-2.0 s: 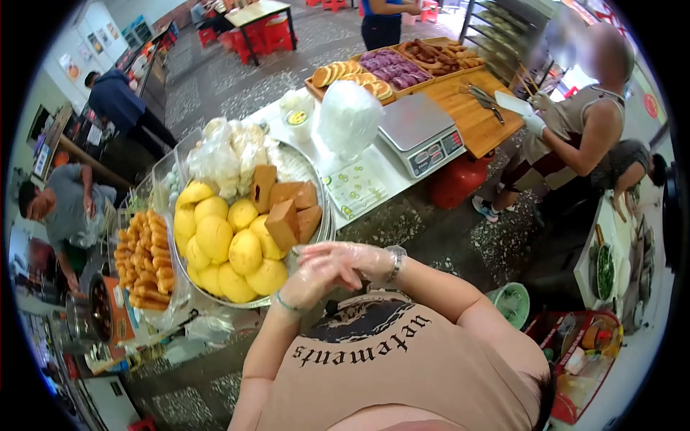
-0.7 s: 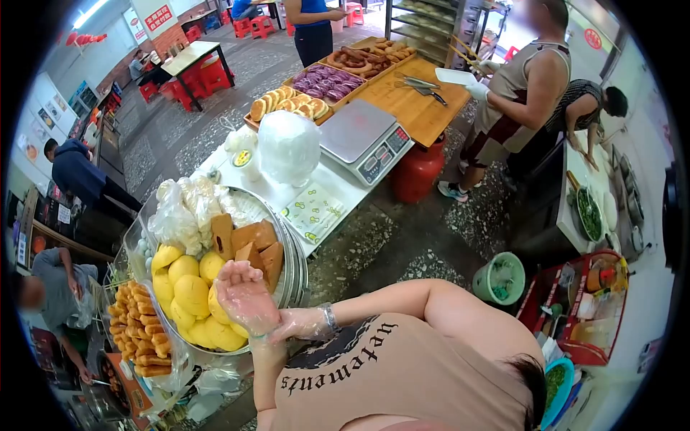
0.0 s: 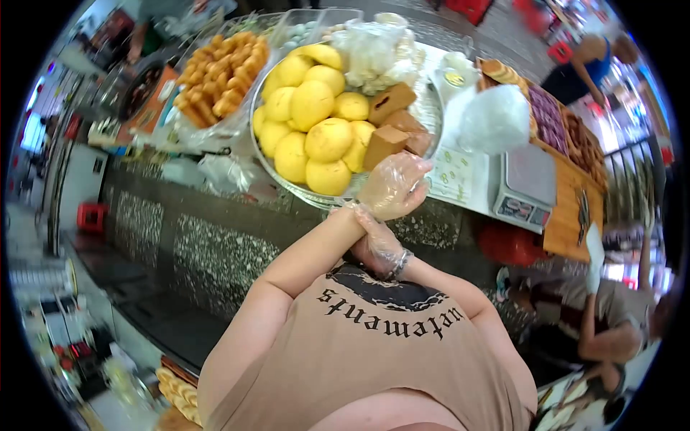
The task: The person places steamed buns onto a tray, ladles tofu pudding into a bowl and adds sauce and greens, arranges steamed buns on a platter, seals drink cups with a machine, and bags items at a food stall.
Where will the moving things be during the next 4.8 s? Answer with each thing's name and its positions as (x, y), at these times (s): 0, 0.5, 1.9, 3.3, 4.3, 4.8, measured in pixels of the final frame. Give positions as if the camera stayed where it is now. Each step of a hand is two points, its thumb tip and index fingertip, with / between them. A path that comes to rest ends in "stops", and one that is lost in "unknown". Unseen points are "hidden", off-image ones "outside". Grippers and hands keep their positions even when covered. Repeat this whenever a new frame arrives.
left hand: (421, 183)/(429, 168) (310, 191)/(305, 171) (118, 140)/(120, 135) (139, 151)/(140, 155) (133, 166)/(137, 165) (137, 172)/(140, 171)
right hand: (355, 212)/(342, 204) (276, 253)/(266, 251) (136, 127)/(141, 122) (138, 143)/(143, 147) (166, 184)/(171, 187) (229, 172)/(236, 176)

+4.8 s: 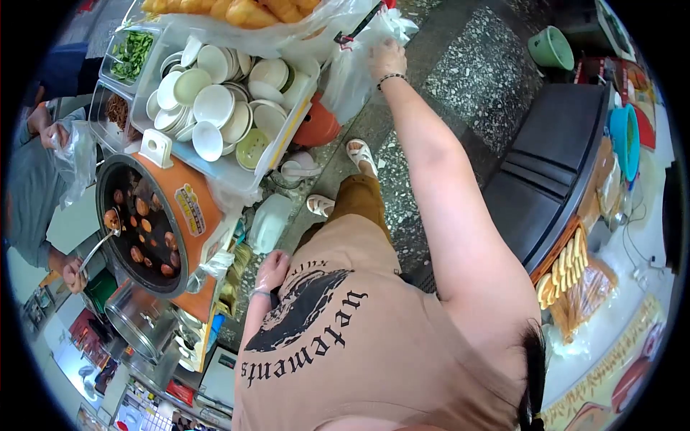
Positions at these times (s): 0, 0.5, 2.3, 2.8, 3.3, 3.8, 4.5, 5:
bundle of white plastic bags: (356, 70) (364, 75) (378, 91) (361, 93) (370, 107) (354, 122) (366, 98) (366, 98)
single clear plastic bag: hidden hidden hidden hidden hidden hidden (425, 106) (89, 107)
left hand: (285, 256)/(283, 254) (350, 135)/(341, 129) (370, 107)/(342, 93) (349, 85)/(346, 86) (344, 86)/(344, 95) (339, 99)/(330, 104) (409, 154)/(405, 142) (243, 237)/(249, 241)
right hand: (368, 52)/(376, 47) (383, 86)/(383, 85) (408, 66)/(403, 72) (387, 75)/(389, 57) (407, 49)/(411, 49) (383, 88)/(378, 78) (408, 77)/(407, 67) (117, 129)/(112, 129)

